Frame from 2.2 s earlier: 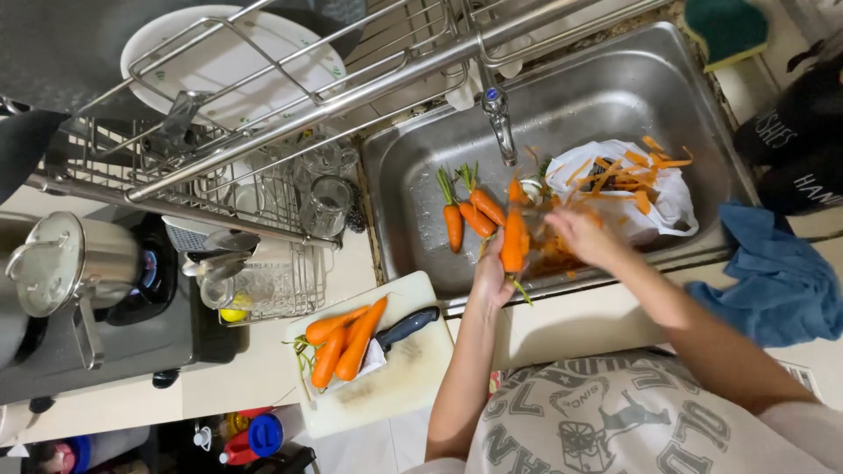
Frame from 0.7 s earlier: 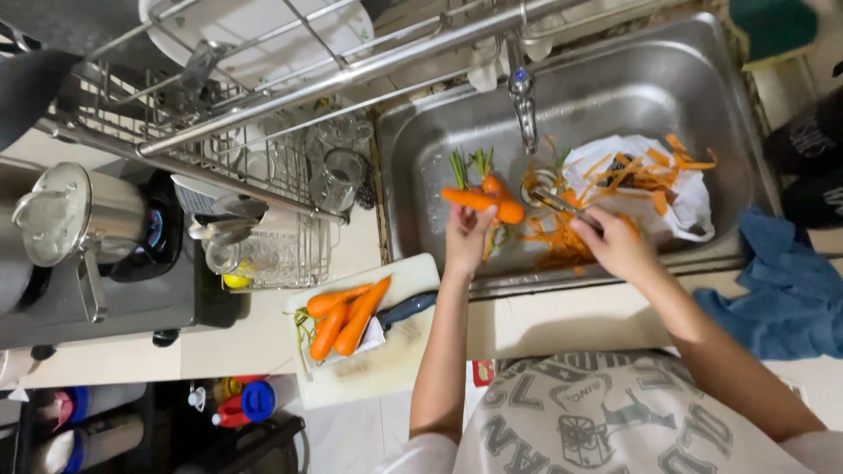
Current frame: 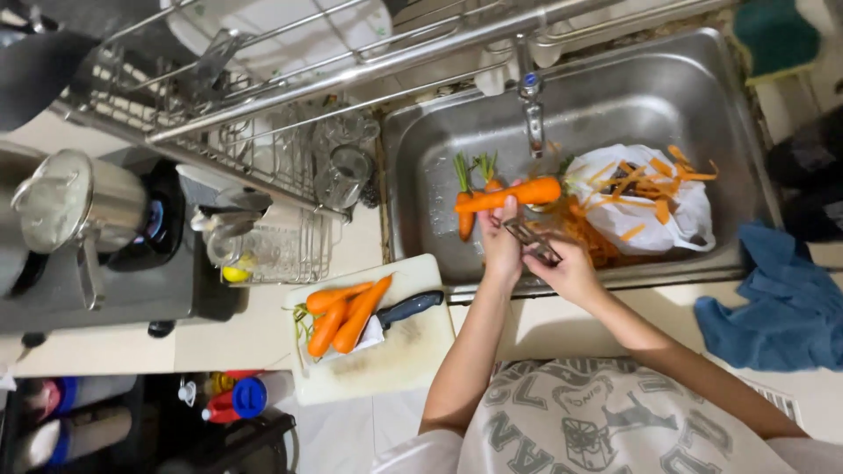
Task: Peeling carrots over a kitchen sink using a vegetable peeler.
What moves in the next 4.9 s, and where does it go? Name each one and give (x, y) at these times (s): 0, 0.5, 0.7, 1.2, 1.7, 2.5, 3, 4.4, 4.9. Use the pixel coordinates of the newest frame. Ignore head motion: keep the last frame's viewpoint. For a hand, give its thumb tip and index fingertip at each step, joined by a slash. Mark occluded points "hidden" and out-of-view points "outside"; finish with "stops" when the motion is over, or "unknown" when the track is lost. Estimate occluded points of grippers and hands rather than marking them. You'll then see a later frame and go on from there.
metal vegetable peeler: (529, 238) (551, 231) (553, 218) (546, 227) (562, 224) (543, 241) (529, 244) (563, 209) (527, 255)
long tapered carrot: (511, 196) (382, 277) (390, 291) (387, 299) stops
carrot with long green stem: (465, 222) (465, 222) (465, 222) (465, 226) (465, 229) (528, 212) (524, 218) (512, 236) (522, 230)
left hand: (511, 187)/(497, 188) (386, 290)/(376, 268) (393, 307)/(385, 280) (463, 209)/(467, 203) (447, 233)/(469, 207) (514, 214)/(529, 227) (507, 223)/(519, 224) (494, 239)/(508, 234) (503, 231)/(514, 229)
right hand: (517, 254)/(528, 254) (560, 259)/(570, 242) (559, 249)/(541, 237) (546, 231)/(527, 231) (575, 230)/(552, 230) (569, 249)/(570, 249) (551, 248)/(554, 243) (580, 222)/(586, 218) (551, 261)/(554, 251)

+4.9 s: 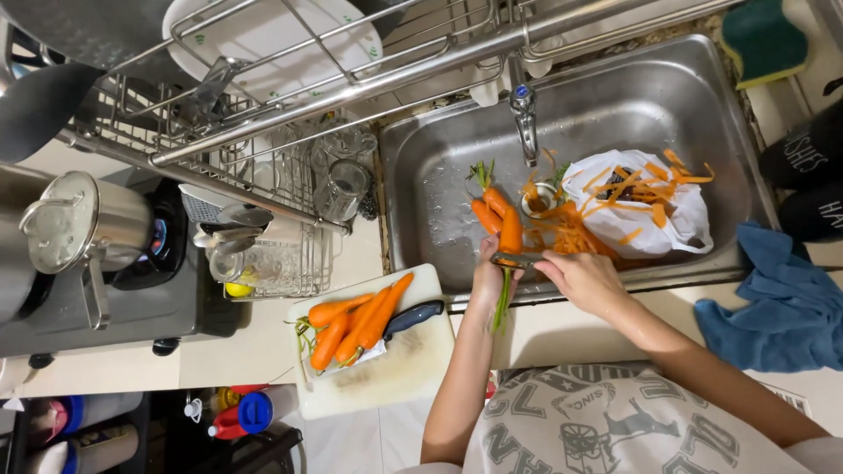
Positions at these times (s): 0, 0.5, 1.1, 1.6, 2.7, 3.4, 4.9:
metal vegetable peeler: (516, 262) (546, 223) (537, 241) (521, 256) (512, 266) (548, 218) (534, 237)
carrot with long green stem: (510, 237) (492, 245) (506, 251) (502, 238) (506, 236) (498, 247) (508, 257)
right hand: (539, 267)/(543, 257) (554, 234)/(554, 238) (542, 248)/(552, 251) (539, 268)/(541, 259) (537, 270)/(539, 262) (567, 228)/(573, 229) (544, 243)/(541, 243)

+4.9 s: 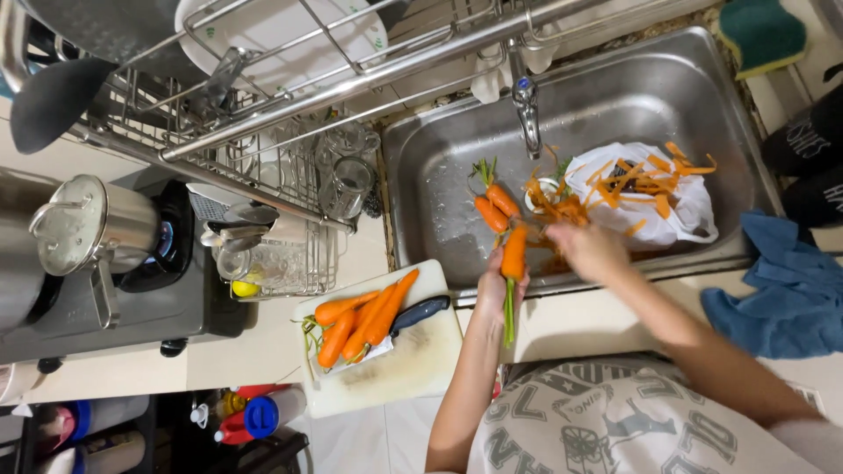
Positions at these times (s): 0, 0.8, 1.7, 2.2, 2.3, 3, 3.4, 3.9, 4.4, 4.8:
metal vegetable peeler: (540, 230) (533, 239) (581, 199) (573, 199) (574, 199) (558, 222) (565, 224) (547, 252) (534, 255) (550, 221)
carrot with long green stem: (514, 252) (513, 247) (545, 216) (551, 233) (550, 233) (530, 234) (529, 233) (528, 226) (522, 229) (529, 247)
left hand: (500, 250)/(511, 246) (498, 241)/(511, 237) (543, 233)/(526, 218) (548, 249)/(536, 222) (536, 247)/(530, 233) (520, 225)/(541, 227) (517, 218)/(536, 224) (517, 218)/(535, 224) (511, 226)/(511, 225) (518, 239)/(530, 242)
right hand: (550, 236)/(547, 237) (544, 252)/(548, 251) (594, 214)/(586, 229) (592, 215)/(582, 235) (592, 218)/(582, 237) (583, 235)/(582, 249) (592, 238)/(594, 249) (569, 257)/(572, 257) (558, 252)/(560, 247) (568, 226)/(572, 228)

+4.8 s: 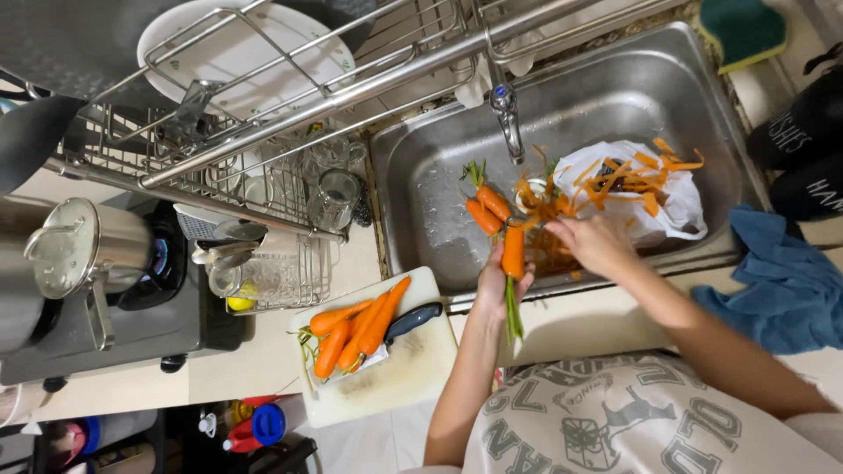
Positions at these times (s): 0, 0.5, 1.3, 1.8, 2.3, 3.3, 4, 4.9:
metal vegetable peeler: (532, 224) (531, 241) (541, 228) (520, 251) (536, 216) (546, 230) (579, 221) (574, 260)
carrot with long green stem: (514, 249) (497, 240) (501, 245) (503, 239) (491, 252) (354, 313) (359, 307) (359, 307)
thick carrot with thin curled stem: (483, 217) (483, 217) (483, 217) (483, 217) (483, 217) (483, 217) (491, 218) (537, 251)
left hand: (503, 242)/(515, 244) (485, 233)/(506, 235) (488, 237)/(512, 240) (490, 234)/(509, 234) (482, 245)/(502, 248) (370, 319)/(352, 313) (496, 220)/(499, 212) (507, 239)/(510, 239)
right hand: (549, 228)/(555, 229) (543, 248)/(554, 253) (550, 235)/(555, 229) (535, 256)/(538, 252) (559, 227)/(561, 222) (572, 240)/(576, 250) (603, 234)/(597, 232) (555, 221)/(539, 231)

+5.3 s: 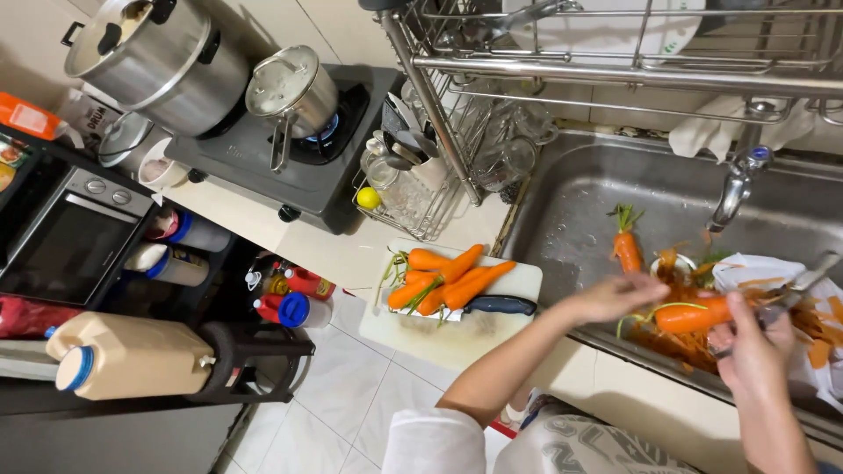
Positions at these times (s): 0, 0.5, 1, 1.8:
metal vegetable peeler: (790, 296) (728, 311) (663, 301) (685, 280)
thick carrot with thin curled stem: (693, 315) (654, 276) (646, 266) (625, 282)
left hand: (664, 290)/(664, 308) (637, 272)/(654, 292) (627, 253)/(651, 267) (602, 276)/(611, 280)
right hand: (729, 293)/(729, 304) (746, 319)/(735, 320) (690, 324)/(684, 325) (697, 300)/(692, 304)

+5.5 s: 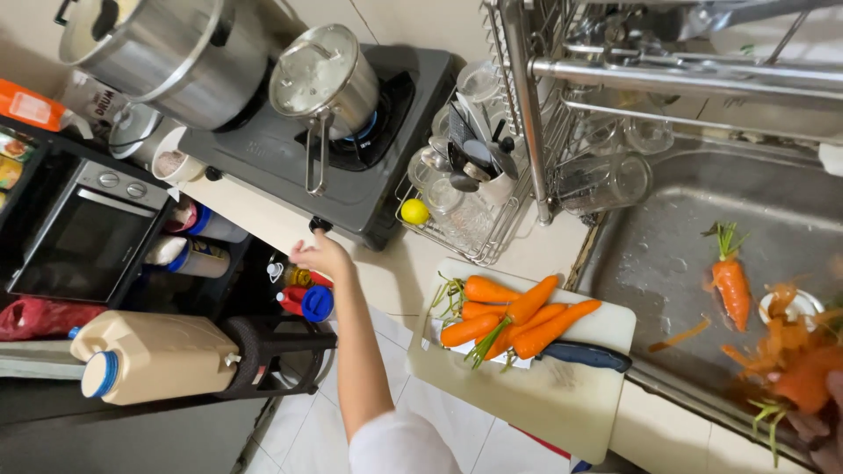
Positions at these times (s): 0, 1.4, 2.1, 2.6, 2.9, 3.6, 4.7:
metal vegetable peeler: hidden outside outside (827, 368) (822, 374) (771, 388) outside
thick carrot with thin curled stem: hidden (803, 328) (760, 348) (747, 361) (742, 347) (735, 335) (760, 326)
left hand: (322, 233)/(306, 245) (786, 310)/(803, 333) (744, 329)/(755, 344) (732, 334)/(748, 354) (728, 331)/(747, 353) (710, 327)/(726, 329) (740, 321)/(756, 309)

